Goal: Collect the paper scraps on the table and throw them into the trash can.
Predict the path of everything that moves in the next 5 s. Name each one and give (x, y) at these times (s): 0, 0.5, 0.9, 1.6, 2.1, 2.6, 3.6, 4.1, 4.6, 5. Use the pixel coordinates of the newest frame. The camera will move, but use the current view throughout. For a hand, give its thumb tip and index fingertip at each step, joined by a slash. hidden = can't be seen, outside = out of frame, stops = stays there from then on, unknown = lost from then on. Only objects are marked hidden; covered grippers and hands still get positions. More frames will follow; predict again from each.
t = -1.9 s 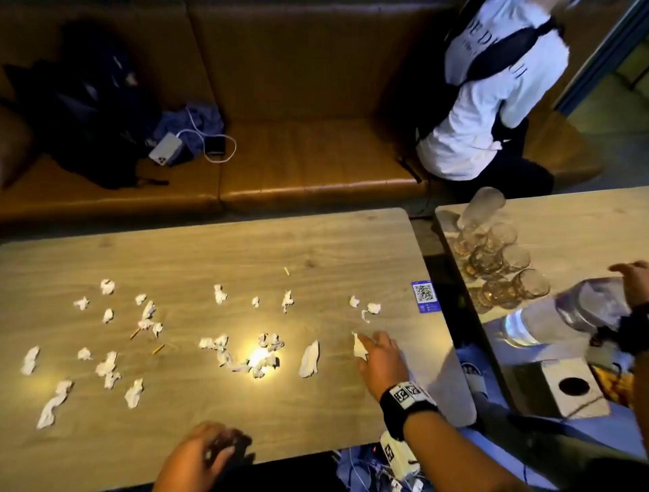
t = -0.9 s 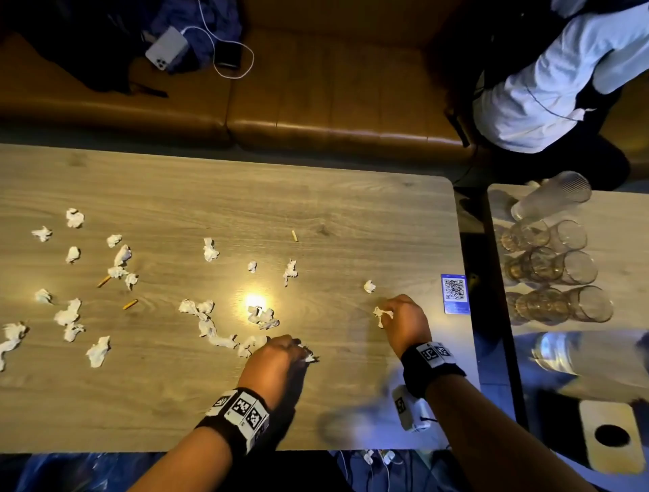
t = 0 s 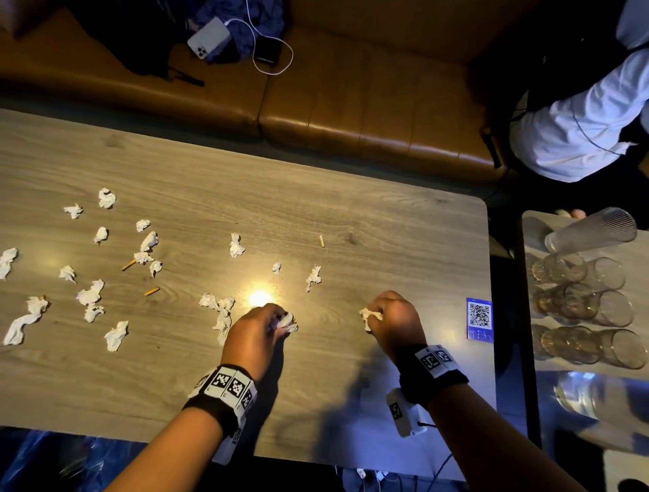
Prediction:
crumpled white paper scrap: (369, 318) (311, 294) (313, 302) (292, 324) (62, 420) outside hidden hidden hidden hidden
long white paper scrap: (287, 323) (289, 322) (299, 327) (269, 327) outside outside hidden hidden hidden hidden
crumpled white paper scrap: (117, 335) (117, 335) (117, 335) (117, 335) (117, 335) (117, 335) (117, 335) (117, 335) (117, 335) (137, 340)
left hand: (287, 334)/(284, 319) (293, 343)/(288, 304) (293, 339)/(297, 327) (273, 328)/(271, 328) (23, 446)/(18, 458) outside (12, 490)/(14, 486) outside (110, 364)/(92, 336) (132, 346)/(133, 343)
right hand: (372, 318)/(370, 319) (320, 298)/(314, 288) (319, 307)/(316, 301) (300, 323)/(297, 326) (75, 420)/(57, 425) outside (18, 489)/outside outside (220, 360)/(207, 339) (229, 347)/(234, 357)

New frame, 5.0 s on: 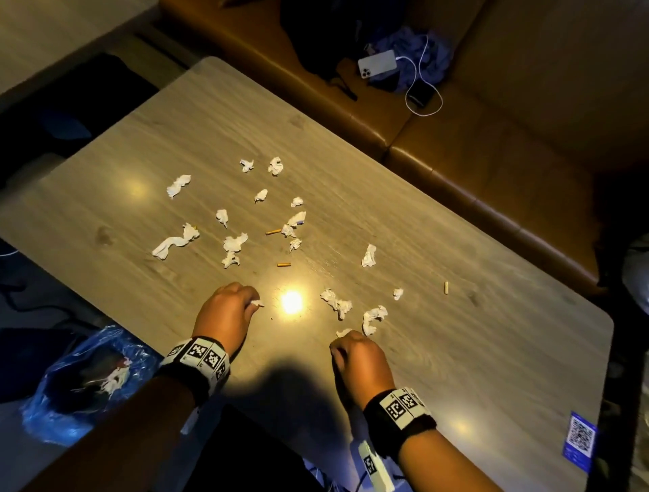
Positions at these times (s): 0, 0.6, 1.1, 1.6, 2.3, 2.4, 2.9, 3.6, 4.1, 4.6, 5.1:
crumpled white paper scrap: (336, 302) (348, 311) (372, 284) hidden hidden hidden hidden hidden hidden hidden hidden
crumpled white paper scrap: (369, 256) (369, 256) (369, 256) (378, 271) hidden hidden hidden hidden hidden hidden hidden
crumpled white paper scrap: (233, 249) (233, 249) (233, 249) (233, 249) (238, 246) (240, 251) (239, 273) (227, 336) (38, 401) (82, 389) hidden
crumpled white paper scrap: (296, 219) (296, 219) (296, 219) (296, 219) (302, 241) (309, 243) (317, 290) (260, 319) (67, 384) (92, 381) hidden
left hand: (252, 306)/(255, 304) (343, 327)/(345, 321) (369, 284)/(374, 281) (368, 267)/(373, 264) (237, 262)/(235, 242) (240, 263)/(238, 246) (242, 275)/(237, 276) (234, 335)/(233, 331) (40, 398)/(40, 406) (83, 393)/(81, 390) (51, 384)/(52, 383)
right hand: (336, 349)/(336, 361) (370, 346)/(367, 351) (399, 309)/(394, 309) (400, 295)/(394, 280) (315, 240)/(306, 239) (318, 243)/(311, 242) (321, 295)/(317, 299) (268, 326)/(266, 328) (74, 390)/(63, 393) (89, 376)/(88, 380) (51, 381)/(47, 384)

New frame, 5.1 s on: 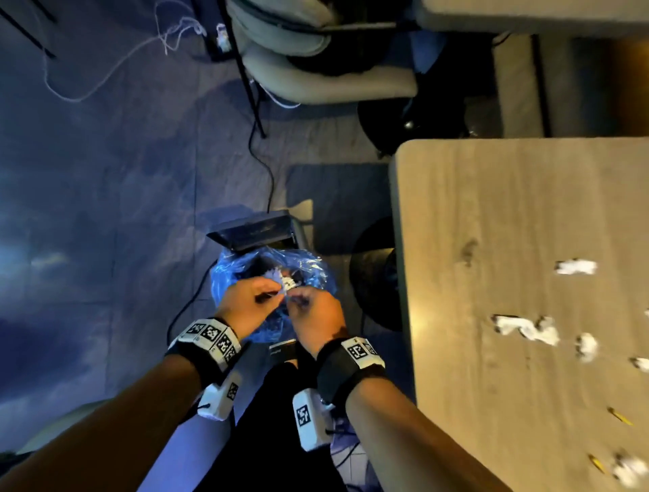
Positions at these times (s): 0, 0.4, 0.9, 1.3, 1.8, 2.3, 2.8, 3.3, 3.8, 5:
crumpled white paper scrap: (630, 470) (630, 470) (631, 469) (607, 467) (624, 370) hidden hidden hidden hidden hidden
long twisted white paper scrap: (526, 328) (526, 328) (526, 328) (538, 357) (557, 329) (577, 286) (636, 334) (643, 347) (618, 444) (497, 383)
small white paper scrap: (641, 364) (641, 364) (641, 364) (641, 364) (641, 364) (641, 364) (625, 361) hidden hidden hidden
crumpled white paper scrap: outside outside outside outside outside outside outside outside outside (565, 425)
left hand: (283, 298)/(280, 293) (384, 324)/(388, 308) (515, 370)/(559, 343) (534, 363)/(549, 346) (560, 341)/(571, 323) (565, 287)/(590, 274) (637, 322)/(641, 324) (642, 330)/(643, 331) (596, 440)/(626, 434) (490, 384)/(507, 378)
right hand: (291, 302)/(284, 299) (444, 363)/(434, 350) (639, 491)/(639, 462) (620, 486)/(607, 475) (641, 387)/(627, 384) (588, 361)/(577, 347) (633, 373)/(626, 370) outside outside (560, 434)/(567, 438)

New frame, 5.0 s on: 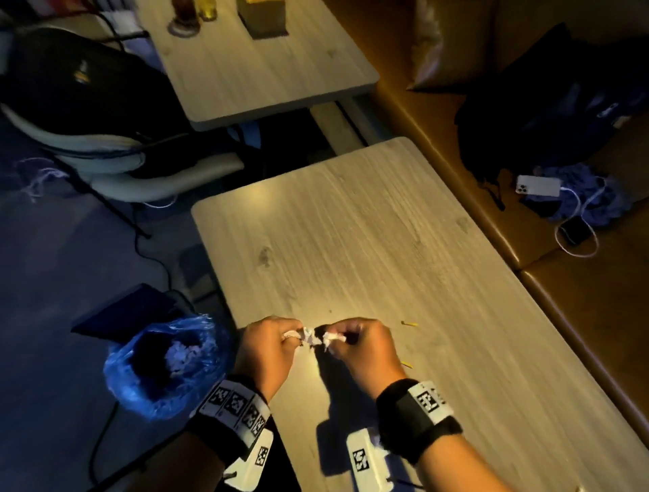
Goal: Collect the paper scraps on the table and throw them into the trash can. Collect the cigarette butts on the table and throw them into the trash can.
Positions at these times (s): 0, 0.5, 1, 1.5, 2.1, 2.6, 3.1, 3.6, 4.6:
long twisted white paper scrap: (304, 336) (142, 347) (166, 356) hidden hidden hidden hidden hidden hidden
crumpled white paper scrap: (333, 338) (155, 346) (173, 352) hidden hidden hidden hidden hidden hidden
orange cigarette butt: (406, 364) (406, 364) (406, 364) (406, 364) (406, 364) (406, 364) (402, 360) (477, 386) (548, 451)
orange cigarette butt: (410, 324) (410, 324) (410, 324) (410, 324) (410, 324) (410, 324) (410, 324) (410, 324) (439, 354)
left hand: (293, 337)/(302, 327) (137, 361)/(138, 364) (161, 366)/(164, 358) (152, 362)/(155, 356) (245, 348)/(247, 337) (350, 343)/(351, 304) (354, 330)/(353, 316) (405, 324)/(399, 324) (440, 358)/(433, 353)
right hand: (332, 345)/(322, 343) (164, 353)/(151, 346) (171, 356)/(173, 349) (154, 357)/(154, 350) (315, 362)/(317, 347) (409, 375)/(417, 355) (405, 382)/(406, 382) (485, 390)/(481, 395) (555, 458)/(546, 461)

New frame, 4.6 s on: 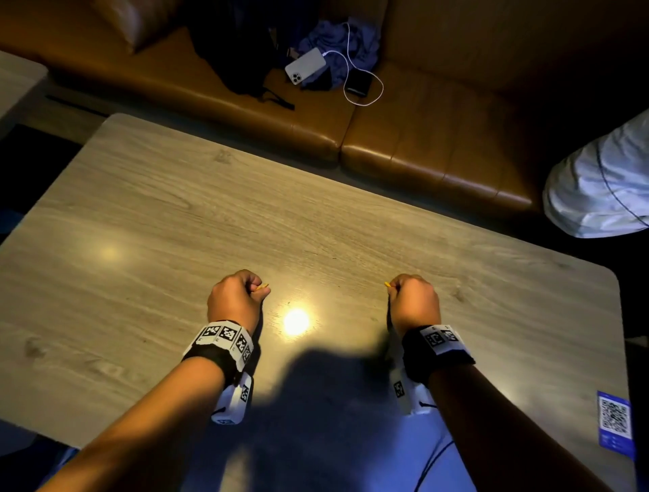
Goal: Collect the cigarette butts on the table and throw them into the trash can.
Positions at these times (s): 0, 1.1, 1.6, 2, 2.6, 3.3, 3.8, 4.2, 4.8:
orange cigarette butt: (387, 284) hidden hidden hidden (346, 315) (354, 321) stops
orange cigarette butt: (265, 287) (310, 300) (304, 304) (301, 301) (278, 312) (250, 327) (265, 365) (267, 359) (276, 352)
orange cigarette butt: hidden hidden (300, 307) (299, 303) (331, 294) stops
left hand: (269, 289)/(260, 291) (311, 304)/(313, 292) (311, 312)/(306, 295) (308, 309)/(301, 295) (304, 333)/(294, 297) (261, 337)/(252, 323) (274, 373)/(266, 356) (276, 367)/(269, 350) (273, 357)/(267, 356)
right hand: (393, 285)/(392, 292) (321, 301)/(309, 291) (317, 297)/(309, 288) (311, 290)/(308, 301) (342, 286)/(330, 300) (356, 289)/(341, 304) stops

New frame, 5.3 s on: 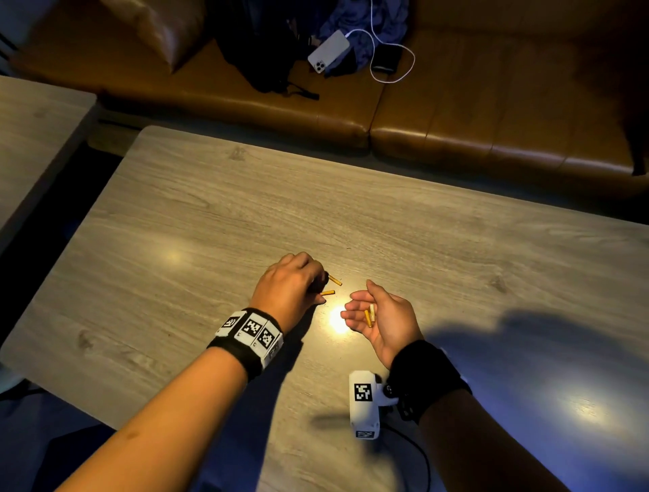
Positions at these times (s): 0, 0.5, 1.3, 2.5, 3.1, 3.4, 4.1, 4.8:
pale cigarette butt: (372, 312) (373, 311) (369, 315) (410, 340) (429, 350) (440, 356) (461, 381) (483, 407)
orange cigarette butt: (367, 318) (368, 317) (365, 321) (407, 346) (425, 354) (435, 360) (455, 385) (475, 410)
orange cigarette butt: (328, 293) (333, 282) (350, 303) (414, 336) (435, 343) (446, 350) (467, 377) (489, 404)
orange cigarette butt: (335, 280) hidden hidden (415, 350) (439, 360) (454, 368) (481, 397) (509, 426)
left hand: (324, 304)/(319, 284) (334, 290)/(329, 282) (351, 306)/(342, 310) (202, 333)/(153, 334) (351, 336)/(314, 291) (335, 331)/(320, 288) (343, 338)/(361, 284) (327, 358)/(280, 322)
right hand: (367, 283)/(350, 300) (367, 283)/(350, 299) (366, 284)/(350, 300) (415, 306)/(401, 318) (438, 313)/(422, 324) (450, 318)/(434, 330) (481, 351)/(473, 368) (495, 368)/(476, 379)

